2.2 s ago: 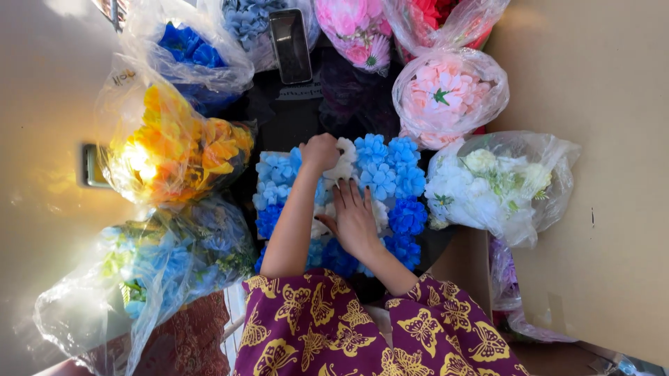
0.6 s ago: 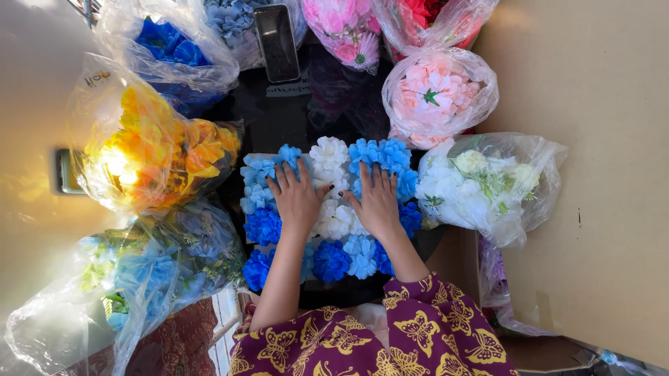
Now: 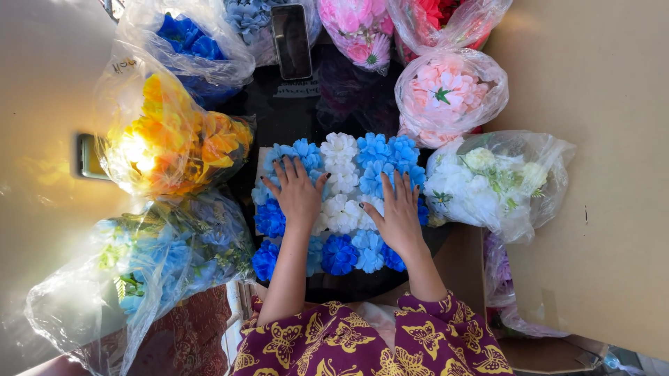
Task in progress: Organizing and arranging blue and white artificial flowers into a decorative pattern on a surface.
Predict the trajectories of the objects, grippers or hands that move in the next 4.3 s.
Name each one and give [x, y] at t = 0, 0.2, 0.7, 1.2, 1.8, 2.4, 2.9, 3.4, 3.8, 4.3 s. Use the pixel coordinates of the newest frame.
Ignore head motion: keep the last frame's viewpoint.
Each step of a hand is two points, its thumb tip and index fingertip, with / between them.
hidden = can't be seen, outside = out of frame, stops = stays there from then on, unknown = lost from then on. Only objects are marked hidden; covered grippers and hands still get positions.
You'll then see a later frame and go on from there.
left hand: [329, 174]/[296, 160] [329, 176]/[309, 157] [334, 186]/[311, 159] [316, 194]/[293, 174] [314, 247]/[307, 233] [331, 224]/[327, 211] [329, 212]/[325, 205] [329, 209]/[323, 204] [331, 208]/[325, 198] [333, 202]/[322, 192]
right hand: [363, 203]/[383, 173] [363, 211]/[381, 181] [362, 230]/[374, 200] [335, 259]/[342, 226] [321, 285]/[318, 260] [378, 230]/[383, 207] [360, 209]/[371, 198] [383, 208]/[389, 210] [377, 204]/[380, 202] [371, 202]/[381, 191]

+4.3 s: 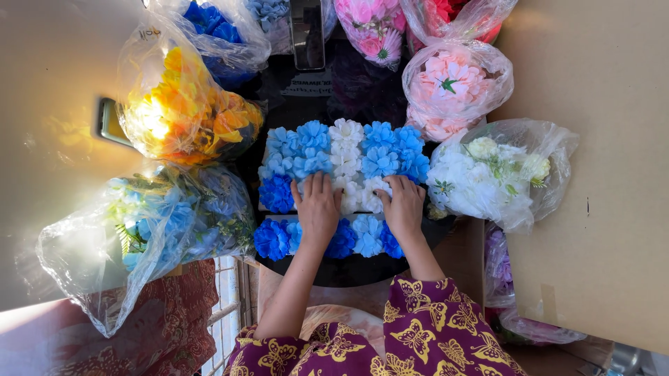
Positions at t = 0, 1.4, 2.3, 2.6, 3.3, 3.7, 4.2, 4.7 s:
left hand: [339, 187]/[329, 177] [282, 198]/[266, 180] [287, 199]/[261, 165] [279, 194]/[260, 171] [285, 199]/[282, 190] [281, 189]/[274, 193] [281, 194]/[274, 198] [284, 196]/[276, 189]
right hand: [375, 191]/[385, 181] [365, 244]/[364, 229] [364, 241]/[364, 227] [364, 239]/[364, 226] [363, 239]/[364, 225] [361, 237]/[360, 226] stops

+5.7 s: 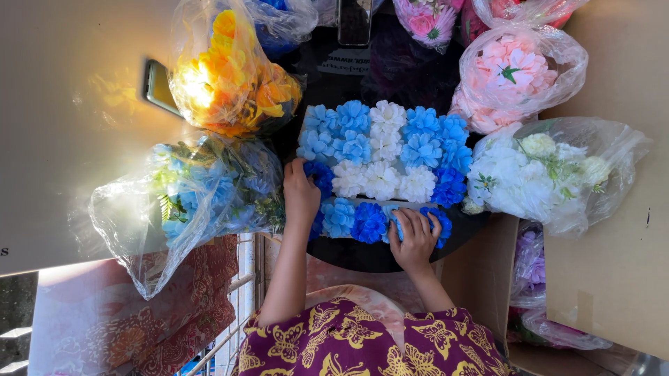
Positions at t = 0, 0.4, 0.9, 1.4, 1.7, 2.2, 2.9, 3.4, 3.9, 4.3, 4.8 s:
dark blue artificial flower: [369, 222] [369, 222] [369, 222] [369, 222] [369, 222] [369, 222] [380, 209] [377, 204] [382, 213] [387, 221] [383, 243]
left hand: [307, 177]/[304, 159] [348, 212]/[332, 189] [315, 228]/[327, 218] [346, 230]/[354, 222] [344, 234]/[352, 226] [350, 233]/[349, 217] [377, 227]/[386, 211] [375, 219]/[378, 212] [394, 226]/[383, 218] [389, 225]/[381, 213] [369, 248]/[385, 235]
right hand: [392, 220]/[392, 210] [392, 220]/[392, 210] [429, 222]/[428, 211] [436, 208]/[444, 192] [443, 211]/[446, 204] [442, 203]/[456, 182] [413, 229]/[415, 216] [413, 228]/[414, 217] [413, 230]/[413, 218] [412, 233]/[411, 218] [410, 234]/[409, 223]

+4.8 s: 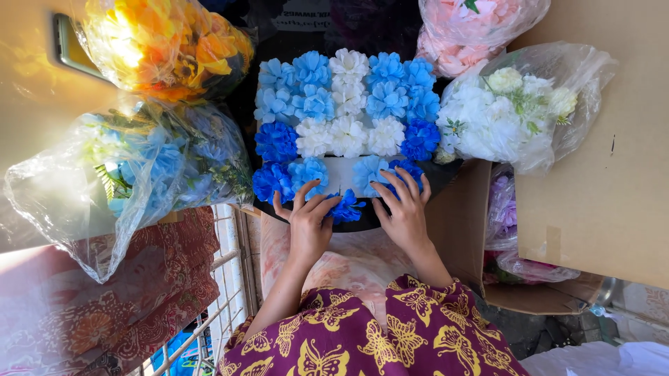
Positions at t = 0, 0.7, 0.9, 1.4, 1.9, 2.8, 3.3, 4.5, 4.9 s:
dark blue artificial flower: [344, 207] [345, 182] [347, 180] [341, 181] stops
left hand: [329, 214]/[343, 198] [326, 182]/[333, 176] [325, 181]/[335, 174] [356, 212]/[349, 185] [338, 200]/[333, 177] [309, 198]/[310, 186] [324, 193]/[317, 175] stops
right hand: [374, 195]/[370, 183] [374, 195]/[368, 182] [374, 195]/[368, 183] [371, 199]/[374, 182] [370, 165]/[376, 143] [372, 208]/[362, 203] [359, 196]/[357, 187] [358, 197]/[352, 185] [357, 197]/[351, 186]

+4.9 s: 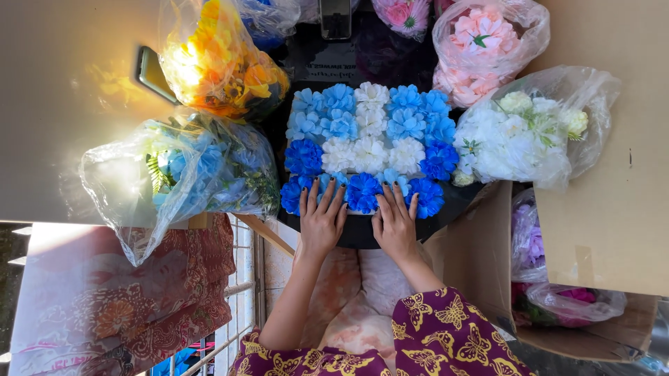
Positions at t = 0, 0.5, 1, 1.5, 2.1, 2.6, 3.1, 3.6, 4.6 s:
white artificial flower: [339, 156] [339, 156] [339, 156] [341, 147] [302, 195] [320, 199] [315, 201] [334, 197] [337, 192]
light blue artificial flower: [329, 185] [329, 185] [329, 185] [329, 185] [329, 185] [339, 188] [367, 185] [385, 185] [328, 208]
left hand: [347, 202]/[345, 185] [346, 204]/[346, 187] [342, 199]/[337, 195] [337, 150]/[328, 146] [300, 202]/[294, 211] [313, 206]/[311, 197] [310, 208]/[300, 200] [328, 200]/[317, 189] [343, 209]/[340, 215]
right hand: [379, 206]/[374, 193] [379, 205]/[374, 192] [381, 204]/[380, 191] [381, 204]/[380, 191] [369, 214]/[375, 200] [345, 204]/[341, 205] [371, 205]/[375, 199] [393, 202]/[392, 199] [343, 220]/[342, 224]

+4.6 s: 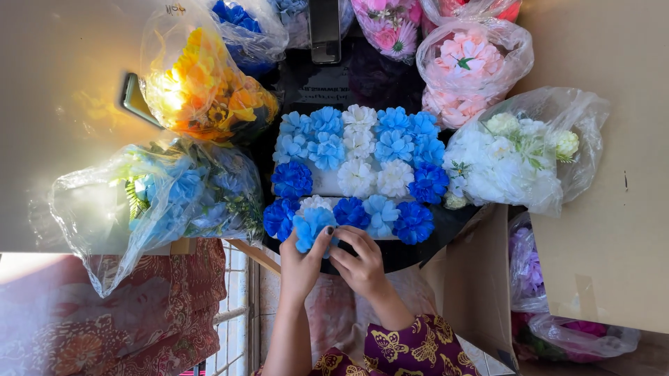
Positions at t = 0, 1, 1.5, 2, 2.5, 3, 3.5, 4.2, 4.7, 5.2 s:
light blue artificial flower: [314, 228] [316, 172] [309, 154] [333, 181] [332, 179] stops
left hand: [327, 229]/[325, 235] [306, 191]/[312, 160] [296, 167]/[309, 144] [319, 180]/[319, 171] [314, 182]/[317, 174] [317, 176]/[312, 168] [314, 181]/[311, 171] [341, 195]/[327, 179] [344, 240]/[343, 222] [361, 231]/[346, 211]
right hand: [327, 241]/[325, 245] [333, 229]/[330, 225] [335, 228]/[332, 224] [333, 228]/[329, 225] [332, 229]/[330, 226] [334, 231]/[331, 228] [333, 232]/[329, 229] [332, 231]/[329, 226] [346, 232]/[342, 219] [394, 198]/[403, 187]

